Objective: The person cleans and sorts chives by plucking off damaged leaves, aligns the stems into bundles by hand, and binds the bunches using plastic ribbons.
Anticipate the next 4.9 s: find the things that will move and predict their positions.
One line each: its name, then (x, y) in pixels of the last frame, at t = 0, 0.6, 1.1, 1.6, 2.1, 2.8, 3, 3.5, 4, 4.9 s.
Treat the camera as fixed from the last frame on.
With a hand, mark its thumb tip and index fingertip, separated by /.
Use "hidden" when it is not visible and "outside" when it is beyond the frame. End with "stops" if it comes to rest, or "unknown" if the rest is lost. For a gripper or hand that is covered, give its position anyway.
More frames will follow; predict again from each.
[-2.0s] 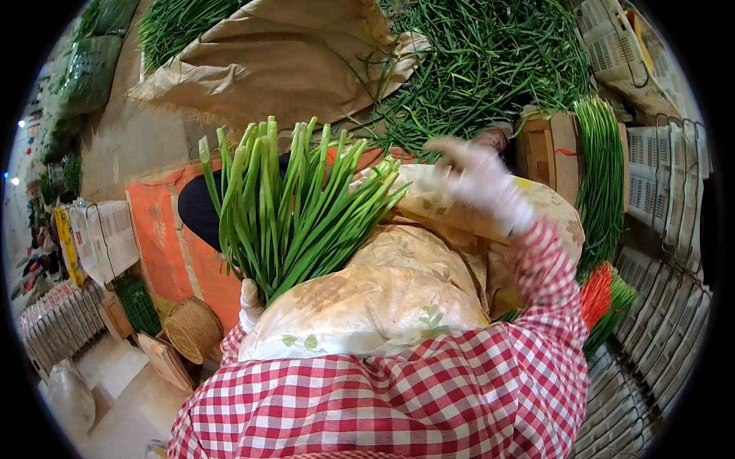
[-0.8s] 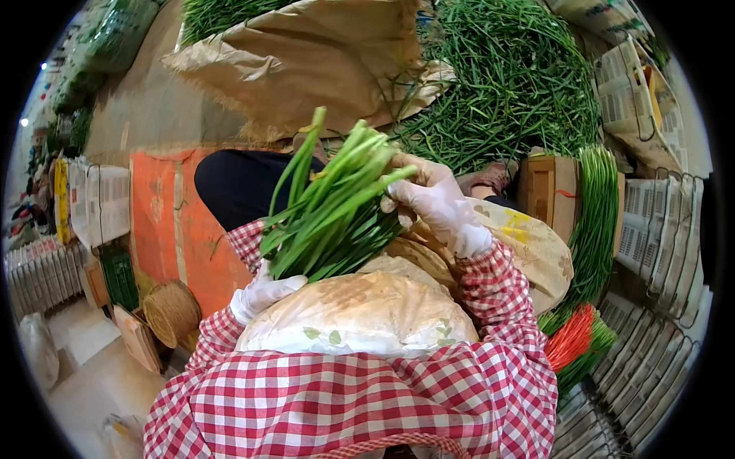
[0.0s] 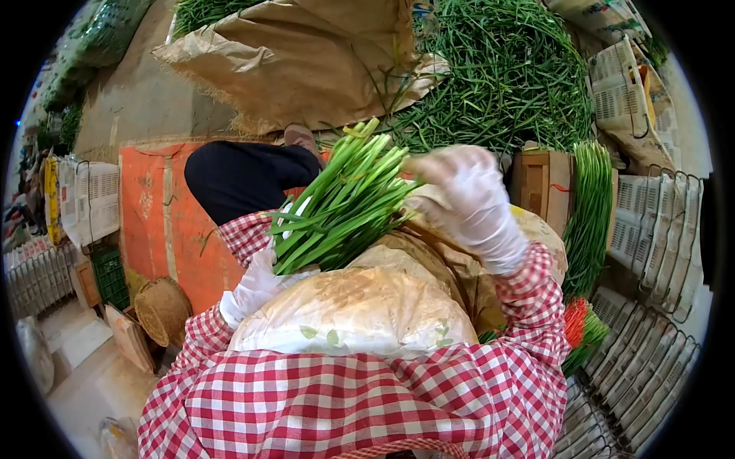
bunch of green chives: (339, 207) (353, 214) (356, 216) (351, 221) (360, 216) (340, 210) (349, 209) (345, 211) (334, 204) (420, 118)
left hand: (315, 270)/(315, 243) (319, 275)/(321, 240) (321, 274)/(325, 240) (318, 275)/(323, 236) (318, 268)/(322, 227) (290, 247)/(298, 232) (308, 251)/(315, 216) (316, 265)/(312, 208) (292, 233)/(310, 214) (410, 196)/(394, 130)
right hand: (417, 192)/(416, 159) (390, 180)/(404, 172) (462, 186)/(457, 170) (390, 211)/(394, 193) (444, 140)/(431, 136) (460, 199)/(451, 197) (421, 182)/(432, 165) (386, 192)/(385, 181) (466, 158)/(460, 157) (419, 144)/(395, 134)

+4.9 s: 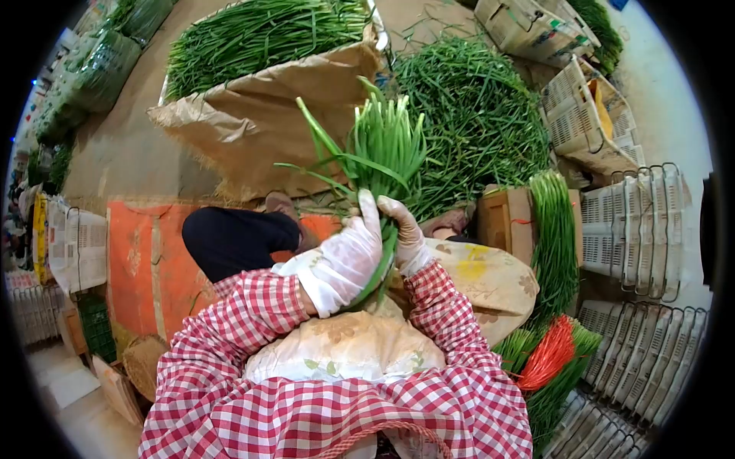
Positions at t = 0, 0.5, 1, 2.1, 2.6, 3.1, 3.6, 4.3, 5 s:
bunch of green chives: (382, 184) (475, 207) (446, 244) (338, 235) (371, 241) (376, 241) (307, 83) (484, 188) (390, 7)
left hand: (379, 250)/(361, 196) (275, 204)/(294, 214) (335, 237)/(336, 244) (325, 188)/(357, 139) (343, 169)/(376, 146) (417, 157)/(421, 144) (123, 4)/outside (633, 86)/(644, 79) (586, 25)/(569, 36)
right hand: (383, 205)/(363, 198) (482, 215)/(457, 218) (447, 281)/(433, 262) (360, 221)/(348, 222) (305, 181)/(327, 123) (385, 186)/(397, 202) (427, 234)/(435, 234) (477, 230)/(552, 186) (438, 243)/(442, 233)

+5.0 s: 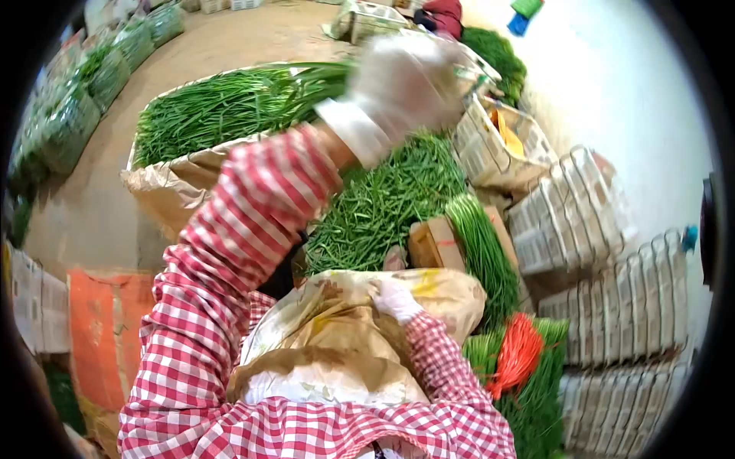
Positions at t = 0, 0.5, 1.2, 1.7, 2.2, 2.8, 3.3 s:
bunch of green chives: (322, 90) (383, 214) (493, 129) (570, 260) (495, 241) (492, 244) (501, 273)
left hand: (450, 70)/(439, 82) (450, 273)/(448, 272) (515, 87)/(532, 91) (458, 165)/(456, 159) (447, 228)/(444, 229) (497, 224)/(495, 215) (489, 229)/(482, 228)
right hand: (380, 283)/(382, 274) (380, 272)/(409, 238) (461, 143)/(502, 120) (558, 247)/(567, 229) (466, 233)/(494, 214) (487, 244)/(508, 235) (485, 215)/(488, 218)

